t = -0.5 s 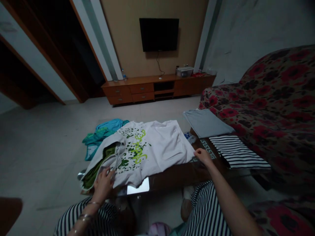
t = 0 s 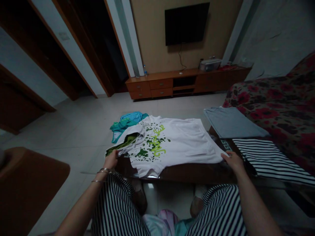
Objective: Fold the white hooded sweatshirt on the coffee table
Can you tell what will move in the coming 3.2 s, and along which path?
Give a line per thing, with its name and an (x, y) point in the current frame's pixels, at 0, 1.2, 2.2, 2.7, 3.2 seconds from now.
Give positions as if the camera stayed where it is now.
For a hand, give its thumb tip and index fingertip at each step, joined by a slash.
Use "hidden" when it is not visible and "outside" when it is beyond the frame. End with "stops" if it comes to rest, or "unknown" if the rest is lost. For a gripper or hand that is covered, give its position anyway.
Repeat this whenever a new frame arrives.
white hooded sweatshirt with green print: (167, 142) (168, 145) (172, 149) stops
left hand: (114, 159)/(118, 152) (133, 146)/(138, 136) (139, 153)/(140, 153) (133, 141)/(133, 137) (129, 139)/(130, 136)

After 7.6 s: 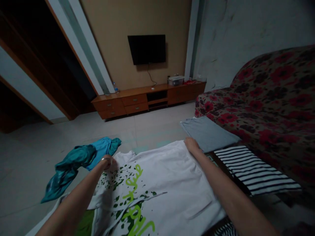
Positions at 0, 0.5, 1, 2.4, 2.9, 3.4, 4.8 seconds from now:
white hooded sweatshirt with green print: (150, 190) (148, 180) (146, 171) (146, 179) (143, 192) (142, 204) (134, 208)
right hand: (186, 144)/(186, 143) (183, 130)/(183, 131) (179, 130)/(179, 129) (219, 191)/(215, 190) (205, 201)/(199, 189) (175, 203)/(171, 197) (137, 186)/(137, 182)

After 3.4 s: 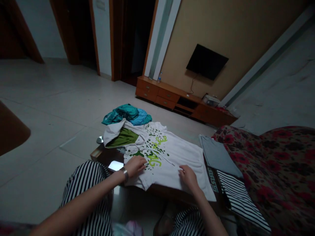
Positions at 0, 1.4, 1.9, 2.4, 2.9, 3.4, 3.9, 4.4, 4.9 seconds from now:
white hooded sweatshirt with green print: (164, 158) (157, 157) (156, 156) (157, 155) (159, 157) (161, 156) (158, 149) stops
left hand: (145, 167)/(146, 166) (133, 156)/(138, 149) (134, 157)/(137, 151) (134, 157)/(138, 150) (126, 141)/(130, 135) (106, 123)/(105, 122) (107, 126)/(108, 122) (108, 138)/(108, 131) (107, 140)/(107, 133)
right hand: (182, 171)/(180, 168) (163, 148)/(162, 147) (168, 152)/(166, 152) (134, 189)/(130, 177) (136, 188)/(131, 184) (130, 150)/(124, 143) unknown

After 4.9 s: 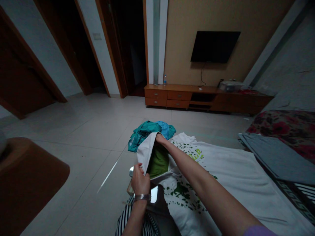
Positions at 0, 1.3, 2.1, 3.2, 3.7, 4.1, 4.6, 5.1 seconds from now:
white hooded sweatshirt with green print: (207, 174) (206, 176) (203, 175) (219, 181) (218, 181) (225, 189) stops
left hand: (144, 175)/(142, 165) (141, 167)/(145, 158) (160, 162)/(156, 154) (170, 189)/(171, 174) (176, 224)/(182, 198) (177, 215)/(189, 205) (171, 213)/(184, 202) (167, 211)/(180, 199)
right hand: (154, 137)/(152, 138) (173, 150)/(169, 149) (156, 146)/(155, 145) outside/(304, 221) outside outside outside outside

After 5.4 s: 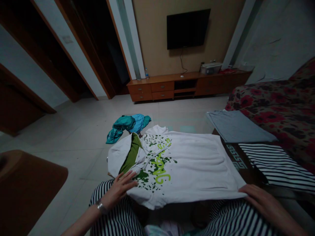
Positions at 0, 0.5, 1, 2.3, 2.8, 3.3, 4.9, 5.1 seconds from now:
white hooded sweatshirt with green print: (174, 165) (175, 152) (174, 144) (175, 142) (175, 143) (176, 143) (171, 150) (170, 151)
left hand: (126, 188)/(138, 183) (130, 151)/(132, 154) (151, 125)/(147, 127) (165, 123)/(169, 122) (161, 124)/(161, 124) (167, 128)/(171, 128) unknown
right hand: (242, 197)/(238, 193) (239, 162)/(234, 160) (209, 132)/(209, 133) (213, 135)/(212, 134) (214, 135)/(213, 135) (218, 134)/(217, 134) (221, 140)/(220, 138) (228, 144)/(228, 147)

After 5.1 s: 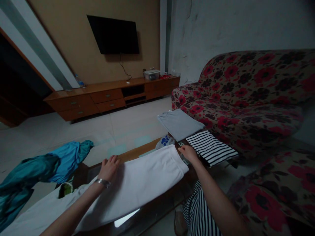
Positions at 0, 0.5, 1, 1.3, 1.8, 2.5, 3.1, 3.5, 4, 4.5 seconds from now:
white hooded sweatshirt with green print: (125, 187) (120, 190) (118, 194) (118, 194) (111, 210) (94, 217) (87, 222) (92, 223) (94, 218) (91, 216)
left hand: (116, 167)/(122, 163) (170, 175)/(172, 165) (177, 177)/(174, 164) (150, 181)/(153, 170) (83, 213)/(78, 202) (81, 210)/(81, 208) (80, 211)/(89, 209) (81, 212)/(87, 212) (83, 211)/(85, 201) (80, 209)/(83, 196)
right hand: (179, 148)/(180, 151) (183, 162)/(183, 163) (175, 156)/(172, 152) (171, 160)/(167, 156) (175, 162)/(173, 160) (110, 175)/(113, 172) (119, 178)/(120, 180) (123, 182)/(117, 182) (103, 172)/(105, 172) (96, 171)/(95, 167)

